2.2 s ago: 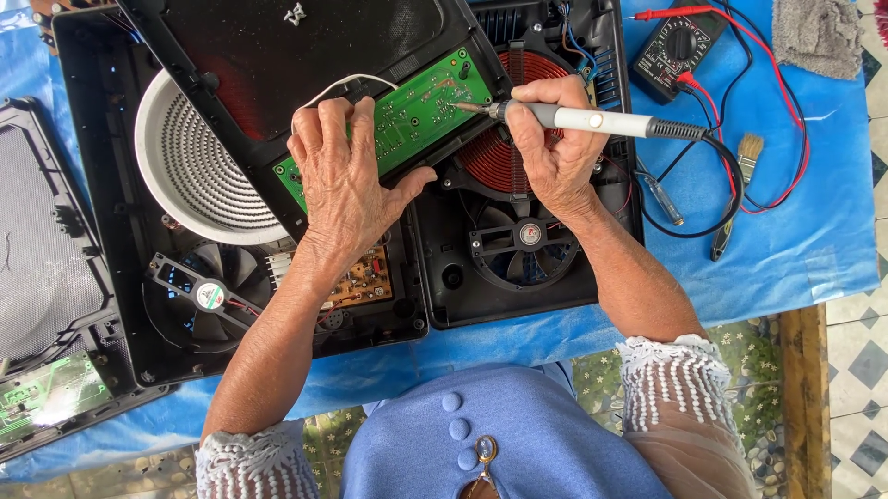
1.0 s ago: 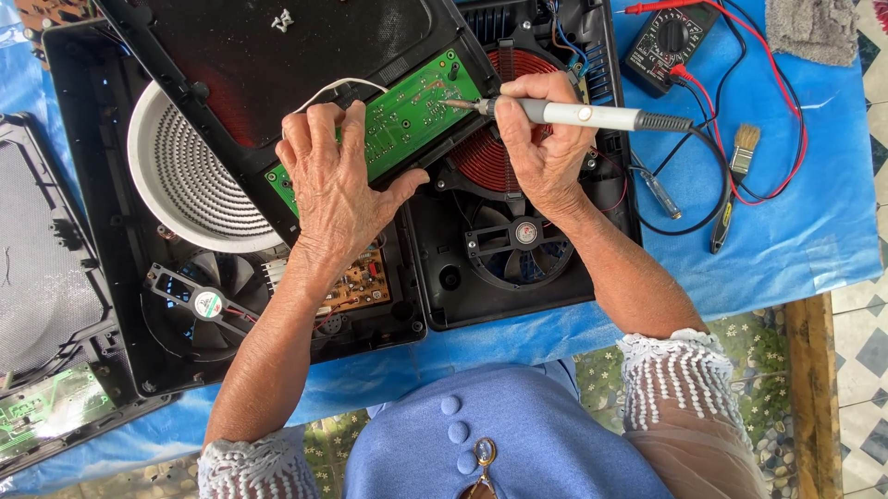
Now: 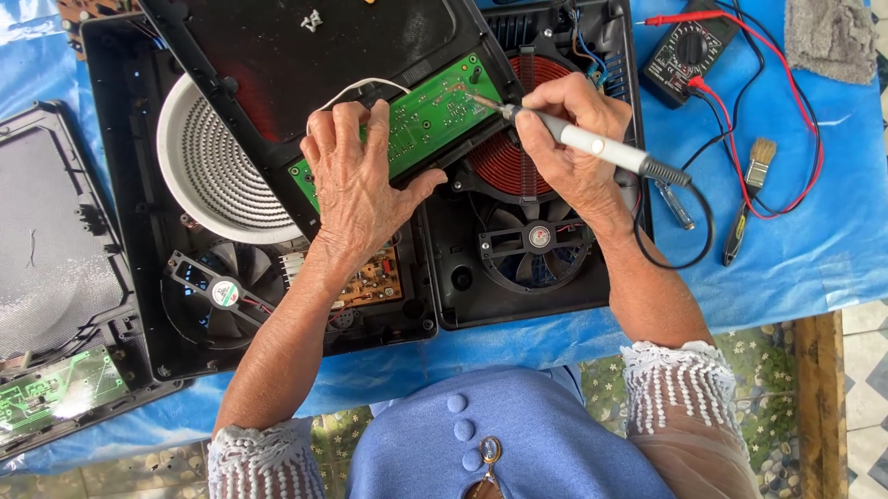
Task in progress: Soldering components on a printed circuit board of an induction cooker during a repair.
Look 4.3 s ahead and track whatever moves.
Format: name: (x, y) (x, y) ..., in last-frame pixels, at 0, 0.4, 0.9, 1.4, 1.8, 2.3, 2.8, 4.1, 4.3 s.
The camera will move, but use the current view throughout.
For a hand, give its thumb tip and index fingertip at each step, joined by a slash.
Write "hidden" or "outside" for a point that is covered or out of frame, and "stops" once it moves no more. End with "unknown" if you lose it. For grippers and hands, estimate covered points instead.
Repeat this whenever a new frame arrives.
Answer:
white and grey soldering iron: (577, 137) (575, 140) (578, 143) (561, 168) (562, 174) (592, 160) (572, 162) stops
left hand: (447, 169)/(382, 105) (447, 165)/(381, 105) (453, 169)/(388, 103) (457, 168)/(389, 106) (457, 169)/(389, 109) (451, 170)/(384, 108) (447, 175)/(380, 109) (408, 161)/(329, 91) (376, 182)/(280, 127)
right hand: (521, 108)/(529, 109) (525, 105)/(535, 120) (529, 106)/(539, 122) (514, 125)/(528, 136) (518, 134)/(529, 137) (548, 116)/(555, 123) (526, 126)/(534, 127) stops

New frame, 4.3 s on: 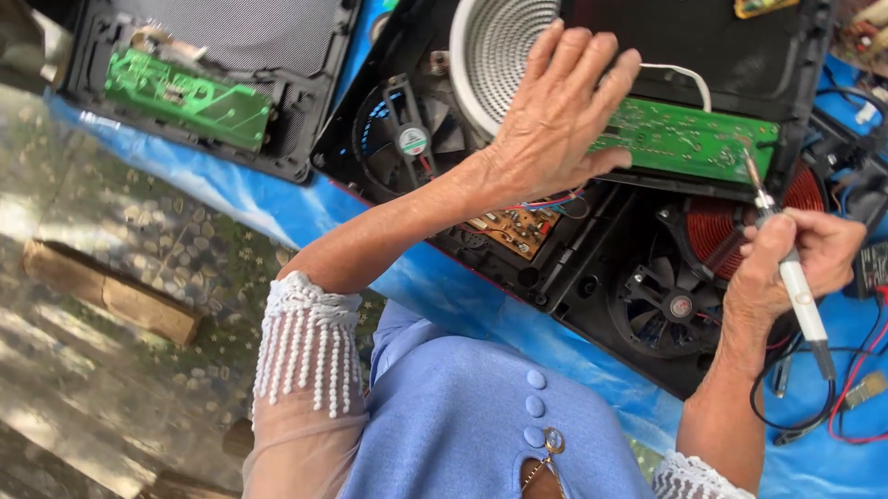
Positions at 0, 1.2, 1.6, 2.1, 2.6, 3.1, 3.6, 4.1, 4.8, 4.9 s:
white and grey soldering iron: (791, 270) (808, 225) (805, 219) (814, 226) (781, 213) (784, 209) (765, 214) (749, 222) (774, 215) (773, 213)
left hand: (620, 159)/(632, 55) (597, 158)/(593, 96) (599, 152)/(591, 94) (599, 160)/(613, 100) (602, 164)/(606, 102) (605, 163)/(616, 97) (586, 169)/(616, 107) (591, 168)/(617, 105) (601, 157)/(624, 101) (595, 152)/(623, 102)
right hand: (788, 215)/(790, 221) (770, 203)/(783, 209) (781, 206)/(801, 201) (772, 203)/(793, 184) (722, 174)/(745, 160) (726, 171)/(746, 152) (712, 164)/(735, 153) (709, 170)/(726, 159) (721, 167)/(748, 155) (721, 166)/(747, 154)

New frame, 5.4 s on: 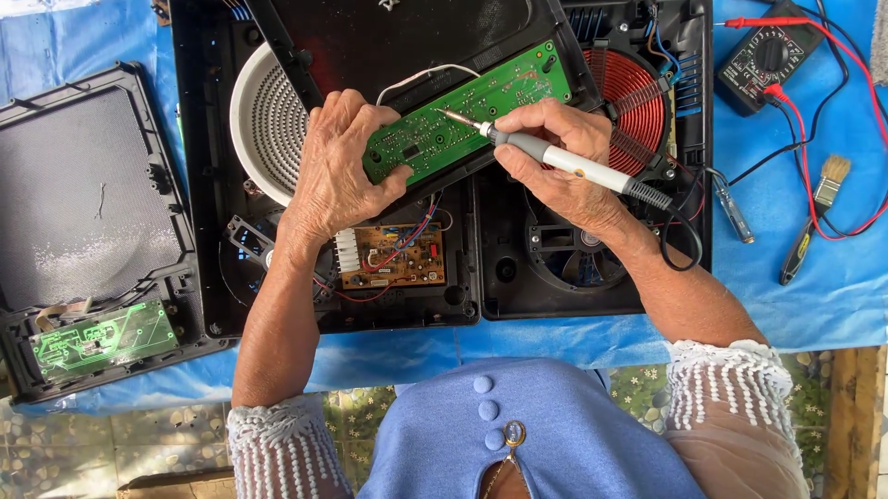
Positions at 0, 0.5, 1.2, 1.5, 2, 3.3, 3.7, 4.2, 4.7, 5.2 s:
white and grey soldering iron: (556, 157) (523, 171) (515, 180) (514, 181) (510, 180) (520, 169) (523, 165) (520, 171) (533, 151) (521, 151)
right hand: (496, 145)/(503, 128) (470, 174)/(468, 142) (467, 177)/(457, 153) (467, 179)/(457, 154) (462, 177)/(455, 155) (473, 168)/(471, 141) (476, 164)/(472, 137) (471, 169)/(466, 142) (475, 160)/(478, 131) (460, 162)/(461, 131)

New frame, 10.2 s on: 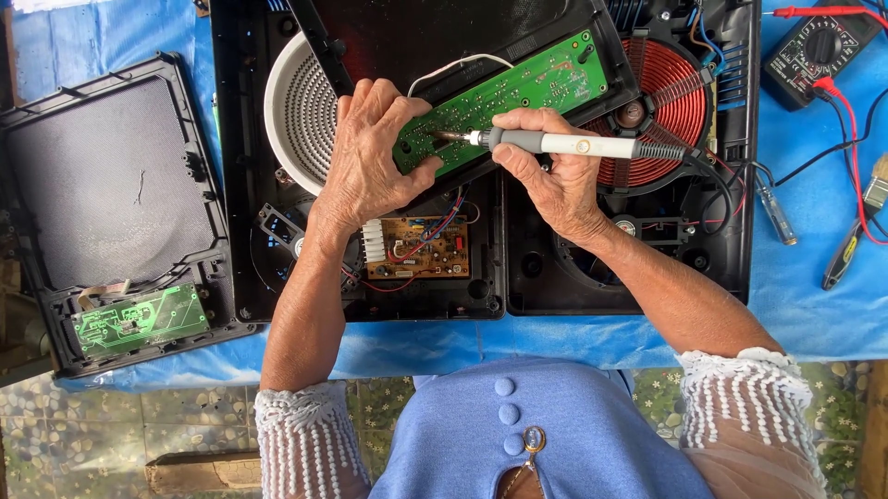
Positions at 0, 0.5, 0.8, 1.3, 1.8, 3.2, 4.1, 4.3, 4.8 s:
left hand: (436, 160)/(426, 115) (436, 161)/(426, 114) (436, 161)/(426, 117) (436, 161)/(425, 116) (438, 160)/(426, 115) (434, 161)/(425, 113) (446, 152)/(408, 122) (451, 154)/(414, 120) (461, 146)/(430, 111)
right hand: (496, 147)/(498, 121) (501, 144)/(504, 117) (502, 140)/(506, 115) (503, 144)/(506, 119) (506, 140)/(508, 120) (508, 137)/(511, 111) (506, 145)/(506, 120) (508, 143)/(511, 118) (517, 146)/(516, 115)

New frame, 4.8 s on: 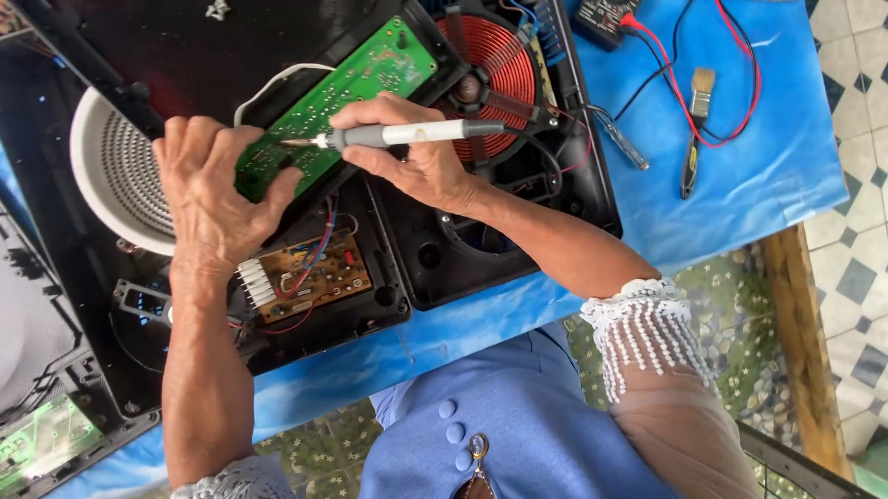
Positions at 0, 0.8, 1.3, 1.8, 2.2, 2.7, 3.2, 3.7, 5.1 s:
white and grey soldering iron: (397, 134) (398, 133) (402, 131) (413, 124) (417, 112) (418, 101) (420, 109) (418, 114) (427, 107)
left hand: (301, 166)/(258, 138) (327, 144)/(271, 124) (340, 172)/(270, 129) (341, 180)/(267, 130) (353, 166)/(271, 118) (355, 163)/(273, 116) (349, 169)/(269, 122) (342, 170)/(262, 130) (340, 173)/(268, 129)
right hand: (351, 152)/(338, 122) (350, 148)/(340, 115) (348, 146)/(341, 117) (361, 138)/(360, 112) (377, 118)/(373, 93) (373, 113)/(376, 81) (369, 114)/(373, 87) (367, 122)/(369, 93) (371, 119)/(368, 93)

